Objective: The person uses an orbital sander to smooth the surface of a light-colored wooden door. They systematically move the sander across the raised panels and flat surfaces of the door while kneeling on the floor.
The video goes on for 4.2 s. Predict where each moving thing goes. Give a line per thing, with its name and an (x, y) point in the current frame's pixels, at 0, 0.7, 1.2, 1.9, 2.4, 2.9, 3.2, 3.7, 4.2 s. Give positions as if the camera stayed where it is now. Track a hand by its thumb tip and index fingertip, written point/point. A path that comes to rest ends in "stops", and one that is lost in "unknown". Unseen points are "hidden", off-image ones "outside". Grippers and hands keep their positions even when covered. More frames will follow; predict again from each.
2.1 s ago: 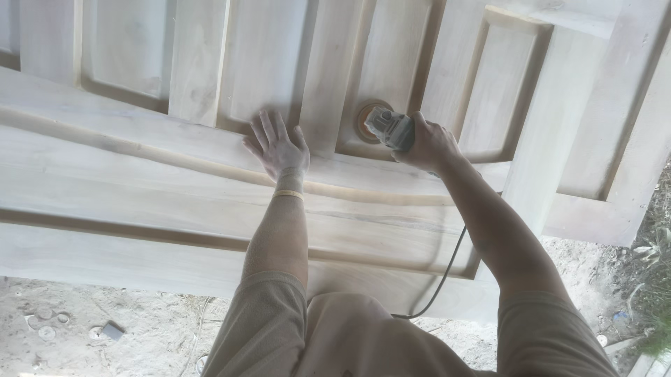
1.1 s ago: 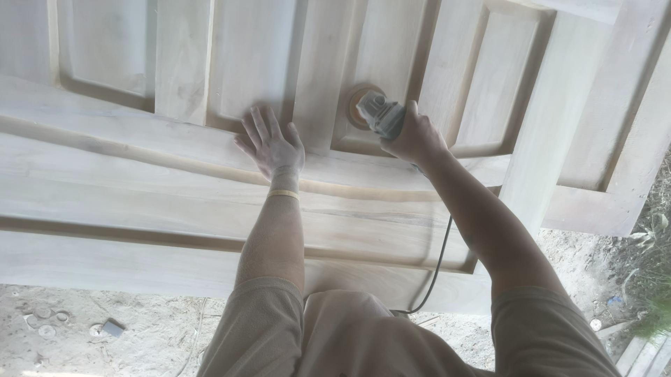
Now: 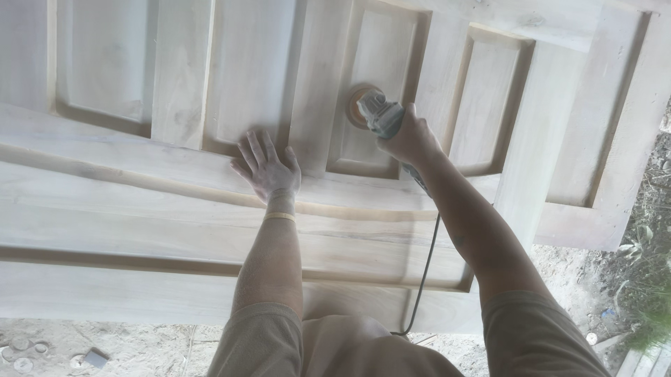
teal and gray corded sander: (384, 116) (395, 38) (414, 80) (391, 161) (406, 67) (380, 128) (378, 136) (387, 55) (389, 127)
right hand: (381, 142)/(403, 118) (383, 57)/(409, 34) (406, 105)/(433, 81) (394, 182)/(410, 161) (399, 89)/(426, 66) (385, 155)/(402, 126) (382, 162)/(398, 134) (385, 85)/(413, 54) (391, 150)/(408, 119)

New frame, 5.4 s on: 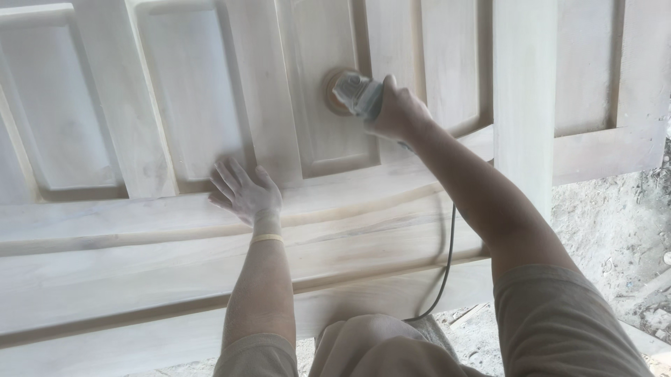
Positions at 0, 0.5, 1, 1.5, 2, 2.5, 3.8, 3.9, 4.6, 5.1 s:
teal and gray corded sander: (362, 97) (343, 111) (322, 14) (359, 103) (423, 159) (424, 161) (410, 66) (411, 101) (412, 48) (411, 146)
left hand: (259, 167)/(228, 158) (259, 169)/(228, 159) (259, 166)/(228, 156) (258, 167)/(227, 157) (307, 167)/(287, 138) (349, 164)/(334, 141) (344, 166)/(327, 141) (341, 165)/(326, 141) stops
right hand: (372, 125)/(386, 95) (353, 139)/(366, 106) (325, 49)/(349, 5) (366, 130)/(383, 100) (422, 190)/(442, 162) (437, 185)/(445, 154) (412, 99)/(431, 56) (419, 129)/(435, 91) (412, 74)/(437, 42) (424, 168)/(431, 139)

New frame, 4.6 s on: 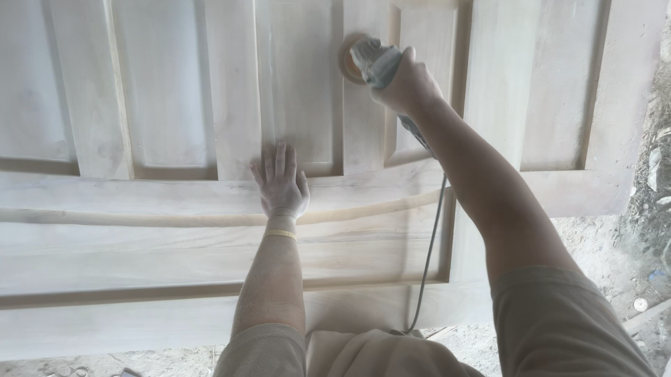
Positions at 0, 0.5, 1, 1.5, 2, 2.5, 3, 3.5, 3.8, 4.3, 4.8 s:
teal and gray corded sander: (379, 66) (370, 163) (377, 66) outside (392, 72) (387, 178) (370, 92) outside (389, 55) (387, 168) (451, 151)
left hand: (301, 173)/(291, 149) (299, 173)/(291, 148) (300, 173)/(291, 148) (301, 175)/(291, 150) (300, 174)/(291, 148) (298, 172)/(290, 147) (300, 173)/(291, 149) (300, 173)/(291, 148) (299, 173)/(290, 149) (296, 172)/(284, 147) (358, 161)/(318, 135)
right hand: (377, 91)/(404, 63) (380, 186)/(391, 157) (379, 93)/(403, 66) (381, 15)/outside (395, 102)/(420, 72) (396, 200)/(411, 175) (374, 121)/(395, 88) (376, 24)/outside (387, 87)/(414, 51) (396, 196)/(412, 165) (454, 179)/(472, 151)

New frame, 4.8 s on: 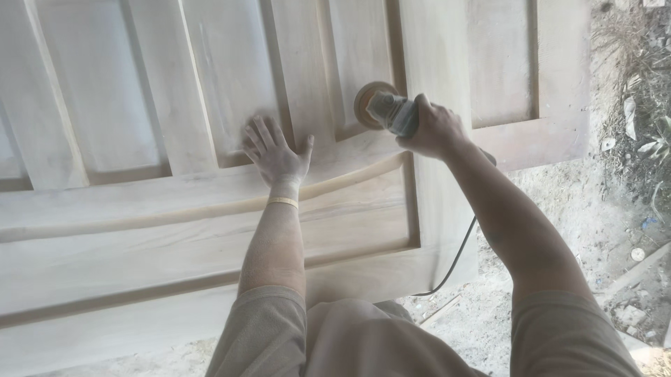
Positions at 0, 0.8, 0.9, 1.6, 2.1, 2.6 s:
teal and gray corded sander: (396, 114) (387, 92) (383, 100) (378, 105) (379, 89) (367, 24)
left hand: (312, 138)/(269, 117) (297, 135)/(271, 116) stops
right hand: (403, 141)/(417, 111) (384, 118)/(404, 93) (384, 127)/(403, 100) (379, 126)/(398, 105) (381, 115)/(400, 92) (362, 48)/(389, 23)

